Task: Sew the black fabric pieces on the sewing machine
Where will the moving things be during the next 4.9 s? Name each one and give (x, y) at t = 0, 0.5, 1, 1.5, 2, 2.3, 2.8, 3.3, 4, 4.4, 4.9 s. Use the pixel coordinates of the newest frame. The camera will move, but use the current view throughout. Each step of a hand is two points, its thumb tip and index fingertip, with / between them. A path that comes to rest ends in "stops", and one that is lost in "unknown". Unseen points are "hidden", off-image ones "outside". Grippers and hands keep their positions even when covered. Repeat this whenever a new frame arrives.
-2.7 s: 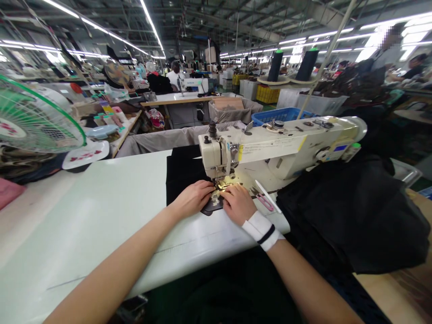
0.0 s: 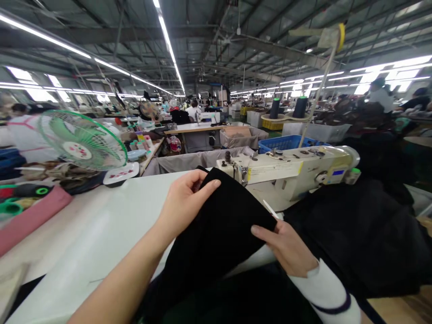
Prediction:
black fabric piece: (213, 229) (189, 205) (214, 254) (211, 231) (204, 240) (206, 248) (221, 244) (222, 245) (216, 242) (220, 232) (219, 232)
right hand: (253, 228)/(246, 214) (293, 198)/(283, 190) (259, 278)/(253, 284) (228, 214)/(231, 215) (231, 221)/(228, 216) (243, 228)/(238, 220) (254, 221)/(253, 218) (258, 219)/(260, 216) (255, 216)/(256, 213) (255, 212)/(256, 213) (253, 213)/(258, 211)

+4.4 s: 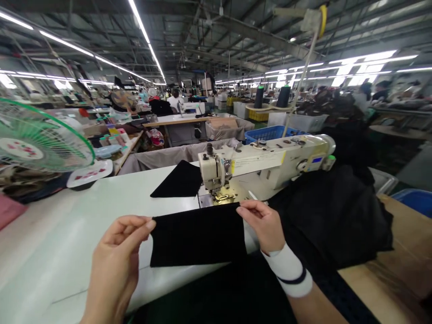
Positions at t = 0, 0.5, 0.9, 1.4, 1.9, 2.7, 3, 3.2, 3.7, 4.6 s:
black fabric piece: (198, 236) (196, 235) (167, 257) (194, 245) (196, 232) (194, 212) (191, 200) (190, 192) (187, 187) (174, 191)
black fabric piece: (334, 214) (334, 214) (334, 214) (334, 214) (334, 214) (334, 214) (334, 214) (334, 214) (334, 214) (328, 203)
left hand: (155, 223)/(141, 224) (154, 225)/(135, 230) (189, 199)/(186, 197) (209, 205)/(210, 204) (210, 198)/(208, 196) (213, 245)/(222, 233) (212, 225)/(219, 219) (209, 216)/(217, 211) (209, 201)/(213, 197) (300, 240)/(306, 223)
right hand: (238, 208)/(239, 209) (235, 209)/(240, 206) (215, 276)/(212, 278) (234, 260)/(229, 263) (233, 252)/(226, 254) (227, 236)/(222, 236) (222, 220)/(222, 223) (219, 211)/(219, 214) (244, 216)/(239, 213) (317, 211)/(316, 215)

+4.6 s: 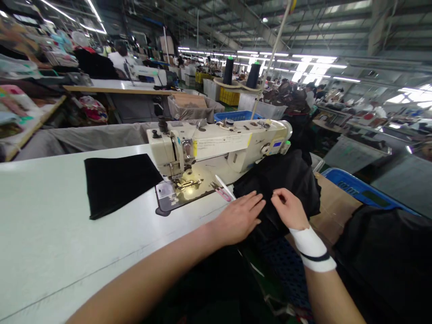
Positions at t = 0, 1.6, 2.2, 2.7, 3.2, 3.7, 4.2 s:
black fabric piece: (283, 184) hidden (126, 191) outside (143, 260) (151, 232) (131, 258)
right hand: (275, 193)/(274, 196) (252, 184)/(248, 179) (192, 140)/(194, 140) (233, 271)/(217, 266) (189, 228)/(186, 227) (181, 208)/(185, 203) (188, 199)/(185, 199)

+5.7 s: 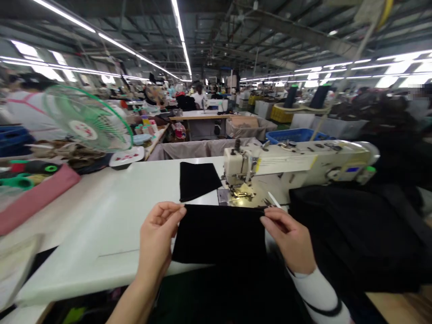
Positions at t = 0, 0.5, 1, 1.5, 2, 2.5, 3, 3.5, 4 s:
black fabric piece: (220, 234) (224, 232) (222, 233) (200, 221) (213, 240) (212, 230) (214, 225) (213, 206) (210, 186)
left hand: (189, 209)/(180, 209) (195, 207)/(183, 205) (194, 207)/(182, 207) (200, 173)/(189, 174) (229, 198)/(227, 199) (231, 192)/(230, 190) (236, 211)/(238, 212) (232, 231)/(242, 224) (230, 206)/(236, 204)
right hand: (264, 219)/(264, 219) (267, 213)/(267, 215) (266, 211)/(268, 215) (250, 247)/(250, 233) (254, 254)/(245, 253) (254, 246)/(246, 247) (254, 249)/(244, 245) (248, 228)/(241, 228) (239, 203)/(238, 206)

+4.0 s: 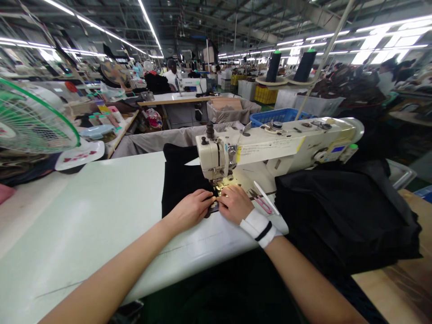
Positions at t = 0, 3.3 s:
black fabric piece: (186, 184) (161, 201)
right hand: (220, 201)/(219, 204) (230, 228)/(229, 215)

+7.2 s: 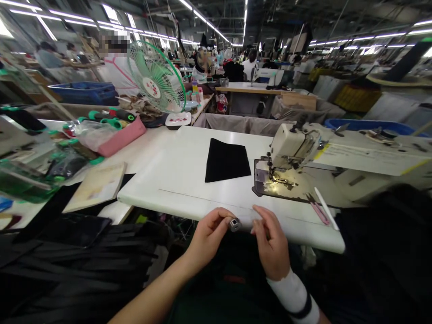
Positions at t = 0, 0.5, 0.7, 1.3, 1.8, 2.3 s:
small metal bobbin case with bobbin: (234, 224) (234, 236) (231, 238) (229, 231) stops
left hand: (232, 218)/(235, 222) (233, 238)/(238, 227) (231, 245)/(235, 232) (228, 240)/(230, 227) (229, 238)/(232, 225) (227, 235)/(230, 224)
right hand: (255, 223)/(251, 213) (239, 239)/(235, 232) (236, 241)/(232, 233) (234, 237)/(232, 227) (236, 239)/(236, 220) (233, 238)/(231, 239)

